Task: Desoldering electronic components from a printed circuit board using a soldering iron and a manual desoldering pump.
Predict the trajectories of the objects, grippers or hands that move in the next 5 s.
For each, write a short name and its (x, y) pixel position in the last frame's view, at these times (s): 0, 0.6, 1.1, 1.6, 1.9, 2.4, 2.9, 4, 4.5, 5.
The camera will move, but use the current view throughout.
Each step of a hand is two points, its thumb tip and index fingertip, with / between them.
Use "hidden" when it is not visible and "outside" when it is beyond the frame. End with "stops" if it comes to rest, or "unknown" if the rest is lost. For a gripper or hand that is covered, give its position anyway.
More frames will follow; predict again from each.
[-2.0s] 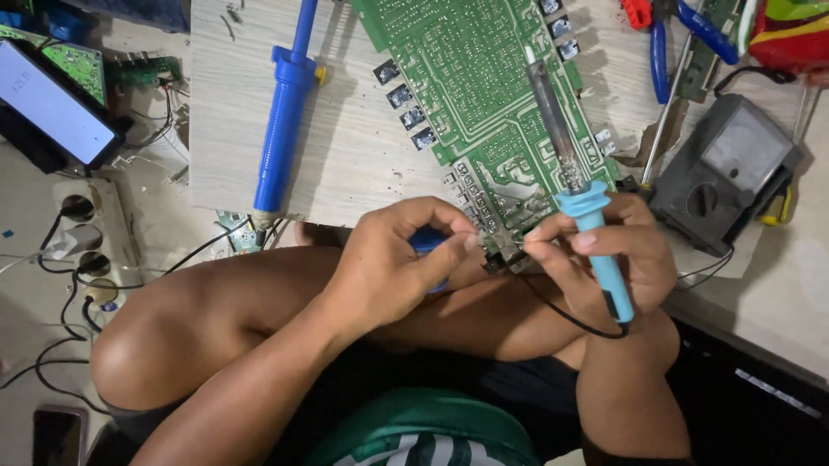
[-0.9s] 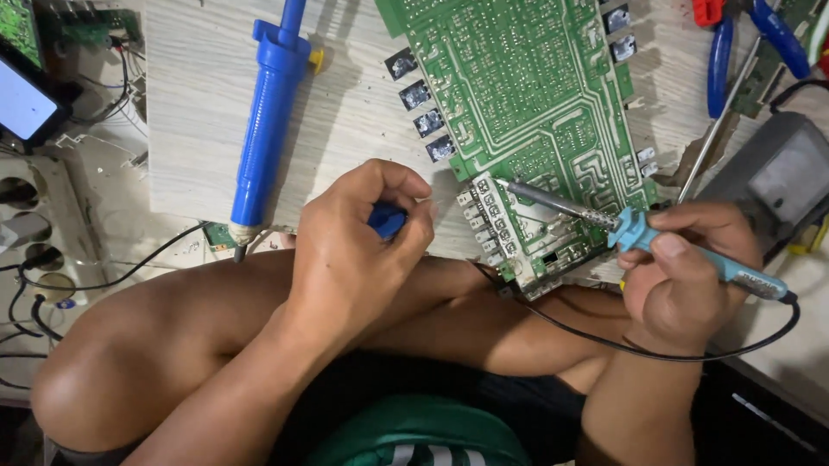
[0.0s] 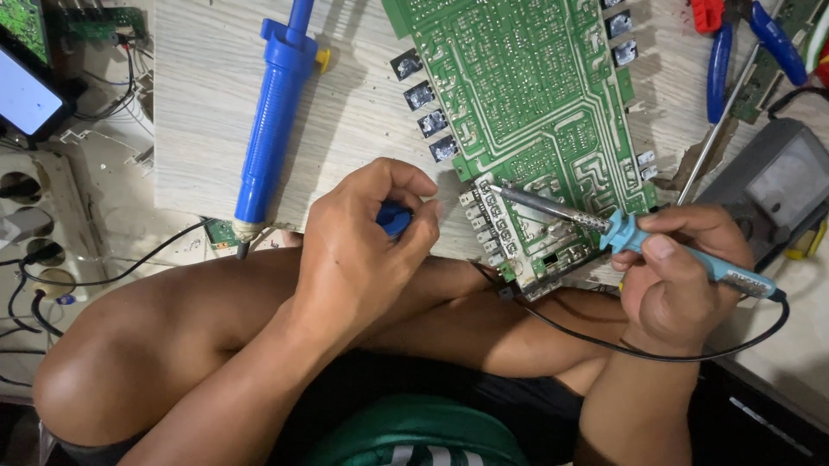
blue solder wire spool: (395, 219) (403, 218) (399, 216) (402, 217) (407, 218) (402, 216) (402, 216) (425, 215) stops
left hand: (428, 211)/(427, 195) (443, 204)/(436, 192) (447, 203)/(435, 186) (447, 205)/(436, 190) (450, 206)/(443, 192) (450, 202)/(437, 183) (451, 202)/(438, 183) (470, 204)/(453, 175) stops
right hand: (655, 241)/(651, 229) (653, 244)/(649, 229) (654, 240)/(648, 226) (658, 243)/(652, 227) (655, 240)/(648, 226) (654, 240)/(648, 225) (653, 243)/(648, 227) (675, 242)/(665, 225) stops

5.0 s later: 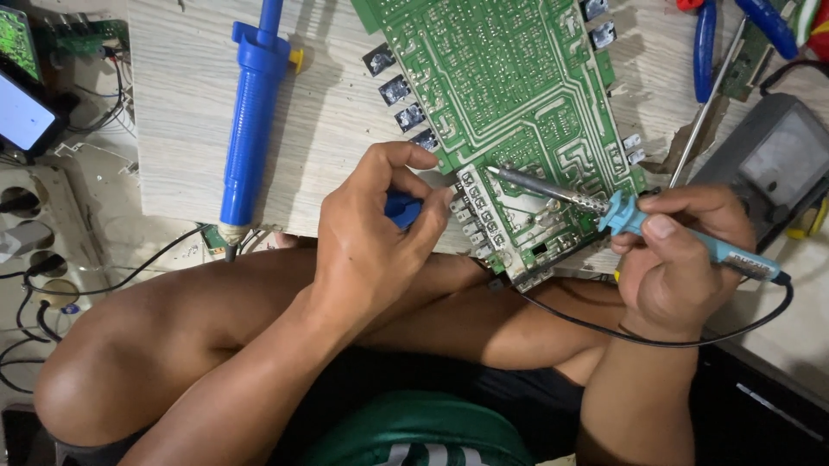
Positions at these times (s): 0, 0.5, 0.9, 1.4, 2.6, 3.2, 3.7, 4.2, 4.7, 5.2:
light blue soldering iron: (623, 216) (620, 216) (619, 215) (619, 214) (622, 214) (629, 213) (707, 293) (414, 232) (668, 245) (604, 249)
blue solder wire spool: (403, 210) (404, 210) (407, 210) (403, 207) (408, 208) (405, 207) outside outside (399, 240) (416, 202)
left hand: (446, 194)/(428, 166) (447, 194)/(429, 166) (448, 195)/(431, 165) (449, 193)/(428, 162) (449, 194)/(433, 161) (448, 192)/(427, 160) outside outside (457, 210)/(427, 175) (458, 194)/(443, 156)
right hand: (655, 226)/(651, 211) (652, 224)/(649, 212) (652, 223)/(646, 210) (652, 223)/(646, 210) (653, 222)/(646, 208) (662, 225)/(654, 211) (782, 378)/(764, 312) (451, 273)/(457, 220) (692, 270)/(698, 246) (625, 270)/(631, 249)

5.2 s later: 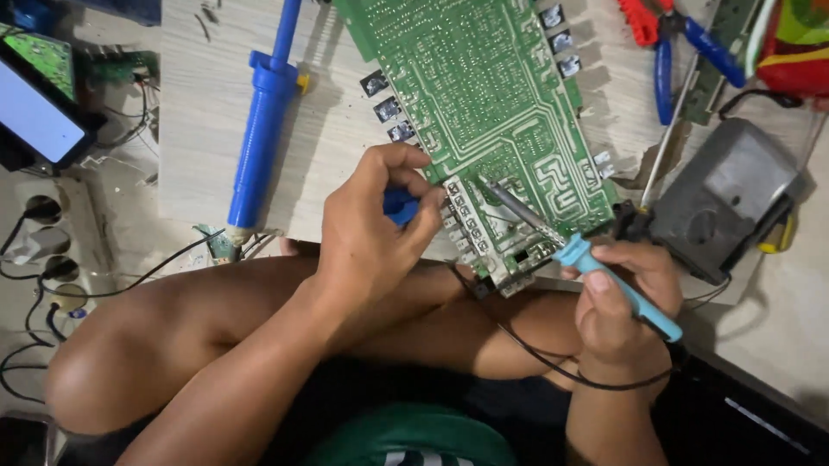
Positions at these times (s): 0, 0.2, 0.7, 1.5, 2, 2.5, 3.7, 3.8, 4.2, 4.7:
light blue soldering iron: (576, 254) (575, 253) (571, 252) (639, 244) (651, 234) (662, 237) (700, 269) (653, 253) (614, 240) (611, 242)
blue solder wire spool: (400, 205) (399, 208) (397, 210) (337, 185) (344, 198) stops
blue and yellow desoldering pump: (268, 114) (268, 114) (268, 114) (268, 114) (161, 63) (222, 247) (379, 212) (260, 141) (245, 100) (277, 111)
left hand: (437, 198)/(423, 163) (431, 195)/(419, 163) (428, 197)/(417, 163) (382, 177)/(337, 136) (207, 89)/(139, 48) (242, 259)/(261, 223) (139, 65)/(451, 70) outside/(233, 37) (37, 0)/outside (109, 26)/(243, 25)
right hand: (595, 273)/(601, 254) (596, 272)/(598, 254) (594, 273)/(596, 253) (683, 263)/(665, 243) (694, 253)/(675, 238) (707, 256)/(688, 239) (724, 297)/(723, 282) (678, 279)/(677, 263) (637, 255)/(634, 241) (634, 260)/(629, 245)

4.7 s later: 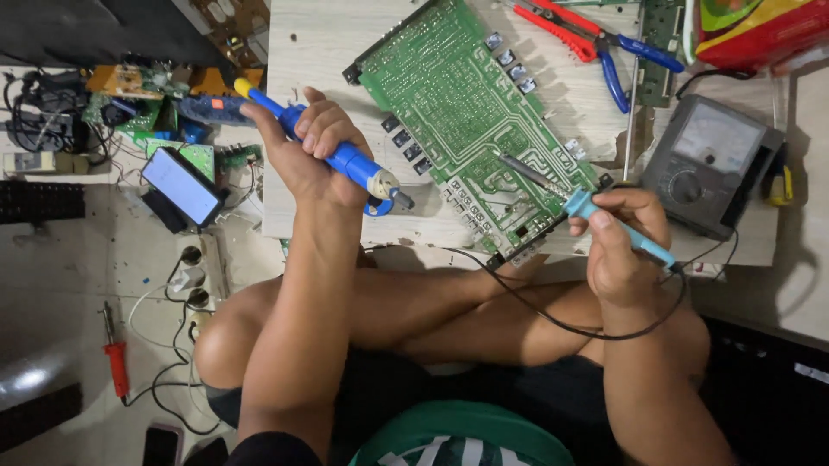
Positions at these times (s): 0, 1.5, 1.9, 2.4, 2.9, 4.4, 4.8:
light blue soldering iron: (582, 203) (547, 217) (547, 217) (547, 215) (578, 205) (657, 213) (652, 211)
blue and yellow desoldering pump: (324, 142) (407, 133) (411, 132) (417, 134) (420, 144) (493, 390) (480, 385)
left hand: (241, 111)/(303, 98) (423, 158)/(411, 98) (428, 156)/(413, 99) (433, 156)/(417, 98) (444, 171)/(421, 119) outside/(542, 389) (397, 221)/(362, 163)
right hand: (600, 212)/(599, 205) (562, 223)/(563, 214) (563, 222)/(563, 213) (562, 221)/(563, 212) (596, 218)/(597, 208) (692, 226)/(695, 217) (693, 223)/(673, 215)

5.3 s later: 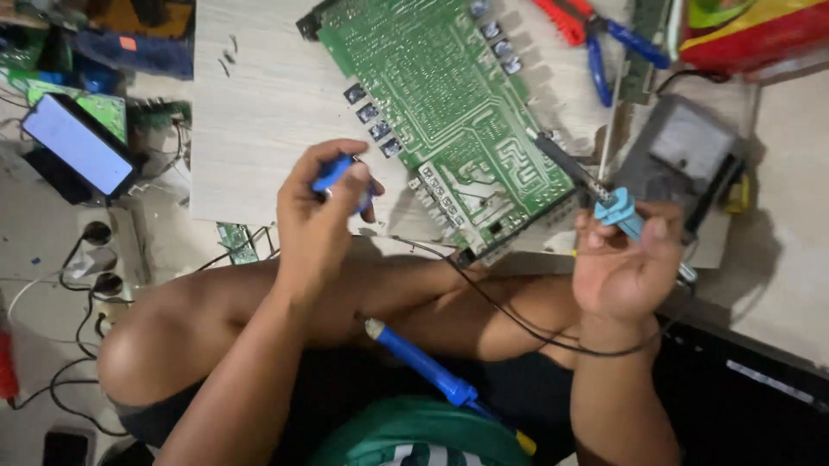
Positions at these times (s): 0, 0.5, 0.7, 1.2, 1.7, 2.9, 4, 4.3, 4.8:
light blue soldering iron: (617, 208) (561, 213) (555, 215) (539, 221) stops
blue solder wire spool: (342, 181) (378, 187) (381, 187) (380, 190) (383, 190) (386, 190) (392, 187) stops
left hand: (362, 167)/(364, 153) (402, 196)/(377, 156) (402, 196)/(382, 156) (401, 199)/(382, 157) (402, 199)/(383, 157) (407, 198)/(388, 157) (413, 196)/(394, 155) stops
right hand: (657, 224)/(636, 221) (586, 220)/(586, 216) (575, 223)/(578, 219) (561, 229)/(559, 220) (557, 231)/(557, 221) (562, 233)/(565, 226) stops

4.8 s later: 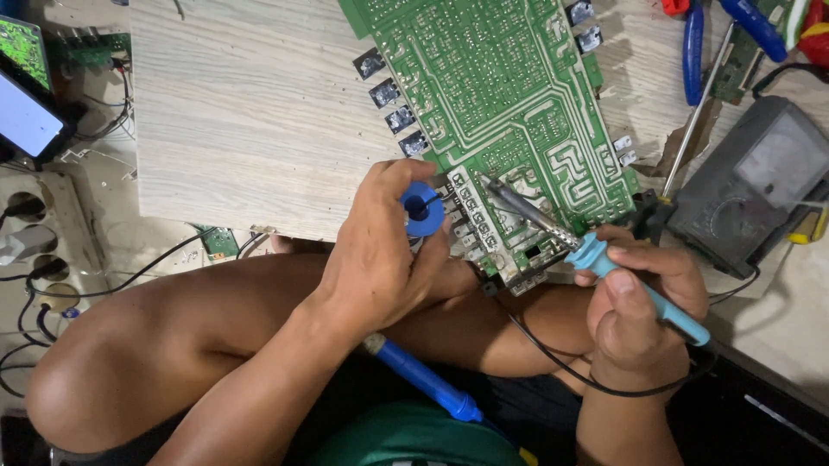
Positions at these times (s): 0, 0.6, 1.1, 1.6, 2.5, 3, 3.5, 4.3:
light blue soldering iron: (591, 254) (596, 252) (605, 252) (626, 270) (689, 273) (673, 263) (645, 247) (638, 242)
blue solder wire spool: (420, 210) (422, 208) (383, 200) (452, 305) (347, 252) (376, 236) (372, 225) (363, 230)
left hand: (447, 218)/(427, 172) (450, 216)/(431, 174) (420, 202)/(375, 151) (487, 328)/(484, 264) (394, 257)/(330, 212) (396, 256)/(350, 206) (387, 245)/(354, 194) (381, 253)/(354, 201)
right hand: (621, 275)/(616, 261) (628, 275)/(623, 259) (636, 274)/(632, 258) (628, 340)/(623, 304) (651, 301)/(670, 289) (673, 294)/(700, 276) (662, 276)/(671, 257) (657, 265)/(664, 248)

